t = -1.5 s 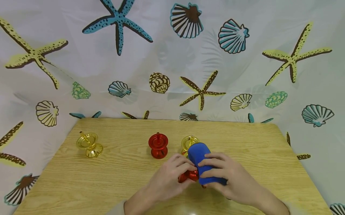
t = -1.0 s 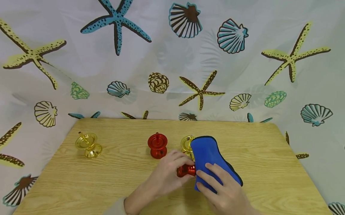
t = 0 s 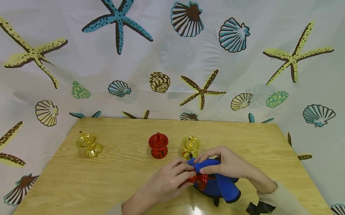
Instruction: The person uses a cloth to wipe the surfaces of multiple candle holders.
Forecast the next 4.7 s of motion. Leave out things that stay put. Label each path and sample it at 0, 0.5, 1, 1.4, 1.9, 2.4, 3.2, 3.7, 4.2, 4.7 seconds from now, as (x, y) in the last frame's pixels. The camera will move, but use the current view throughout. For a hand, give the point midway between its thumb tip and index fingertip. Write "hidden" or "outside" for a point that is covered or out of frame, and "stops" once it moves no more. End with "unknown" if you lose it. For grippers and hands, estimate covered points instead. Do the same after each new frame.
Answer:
blue cloth with black trim: (217, 179) (206, 166) (208, 164) (211, 174) (216, 169) (208, 169) (209, 174) (210, 173) (210, 177) (210, 177)
red candle holder: (198, 179) (190, 174) (189, 172) (190, 175) (190, 169) (184, 146) (191, 156) (192, 157) (191, 160) (189, 159)
left hand: (183, 171) (182, 168) (181, 165) (182, 169) (180, 164) (175, 144) (179, 145) stops
right hand: (187, 162) (187, 172) (186, 178) (187, 169) (200, 145) (201, 144) (200, 147) (201, 145) (193, 153) (199, 157)

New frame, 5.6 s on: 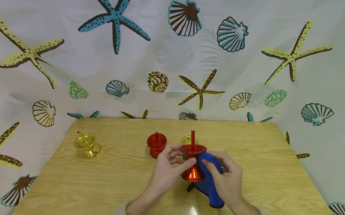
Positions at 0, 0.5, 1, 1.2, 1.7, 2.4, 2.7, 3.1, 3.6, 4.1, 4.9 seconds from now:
red candle holder: (193, 159) (194, 160) (191, 161) (189, 160) (190, 160) (193, 159) (192, 163) (191, 162) (187, 160) (190, 162) (178, 158)
left hand: (180, 148) (181, 149) (179, 150) (177, 150) (178, 150) (181, 149) (181, 150) (180, 152) (176, 151) (179, 151) (168, 149)
right hand: (193, 153) (196, 150) (196, 153) (199, 155) (200, 158) (198, 152) (193, 153) (199, 155) (204, 164) (196, 159) (199, 155)

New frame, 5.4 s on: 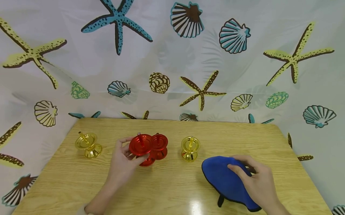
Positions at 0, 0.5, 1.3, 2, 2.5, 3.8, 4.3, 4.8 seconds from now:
blue cloth with black trim: (227, 180) (230, 183) (231, 182) (232, 184) (231, 183) (223, 176) (214, 170) (212, 173)
red candle holder: (142, 149) (127, 148) stops
gold candle holder: (88, 145) (88, 145) (88, 145) (88, 145) (87, 145) (124, 151) (169, 161) (186, 169)
left hand: (136, 142) (122, 140) (120, 141) (82, 147) (86, 141) (120, 144) (160, 152) (177, 159)
right hand: (214, 156) (217, 158) (219, 157) (220, 158) (220, 158) (214, 152) (206, 147) (198, 150)

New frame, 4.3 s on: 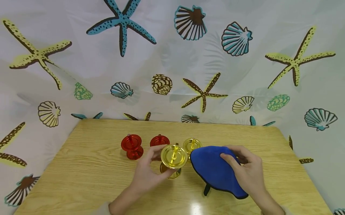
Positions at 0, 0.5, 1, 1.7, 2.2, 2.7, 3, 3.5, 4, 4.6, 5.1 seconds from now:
blue cloth with black trim: (217, 170) (215, 172) (209, 171) (211, 187) (210, 187) (213, 184) (216, 183) (214, 182) (210, 190) (210, 178) (219, 183)
gold candle holder: (173, 160) (189, 168) (188, 167) (190, 167) (188, 166) (191, 170) (192, 172) (192, 173) (192, 169) (191, 170) (191, 175)
left hand: (163, 152) (180, 159) (179, 157) (181, 158) (179, 158) (181, 162) (181, 164) (182, 164) (182, 161) (182, 163) (181, 166)
right hand: (209, 147) (201, 150) (192, 161) (188, 163) (187, 165) (197, 165) (203, 159) (200, 162) (189, 163) (194, 168) (205, 158)

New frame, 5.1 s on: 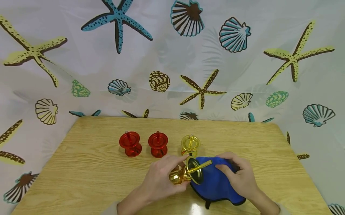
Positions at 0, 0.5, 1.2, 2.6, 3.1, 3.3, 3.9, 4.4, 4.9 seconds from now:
blue cloth with black trim: (217, 180) (219, 188) (211, 178) (217, 181) (215, 187) (216, 188) (214, 193) (215, 186) (219, 183)
gold candle holder: (189, 173) (191, 176) (191, 176) (189, 174) (192, 178) (192, 178) (193, 180) (190, 180) (186, 176)
left hand: (179, 163) (181, 166) (184, 167) (182, 165) (185, 168) (184, 168) (185, 169) (182, 170) (179, 166)
right hand: (203, 156) (200, 156) (191, 167) (205, 172) (190, 173) (188, 169) (189, 170) (196, 177) (202, 170)

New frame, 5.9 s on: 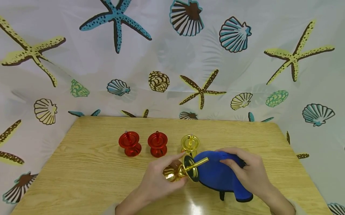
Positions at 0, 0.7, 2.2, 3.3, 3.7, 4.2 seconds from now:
blue cloth with black trim: (220, 174) (209, 183) (210, 186) (211, 183) (209, 188) (206, 184)
gold candle holder: (184, 170) (185, 163) (189, 162) (190, 161) (191, 163) (189, 158)
left hand: (176, 160) (176, 150) (178, 153) (180, 153) (180, 154) (177, 152)
right hand: (206, 151) (195, 164) (184, 156) (193, 157) (186, 157) (190, 161)

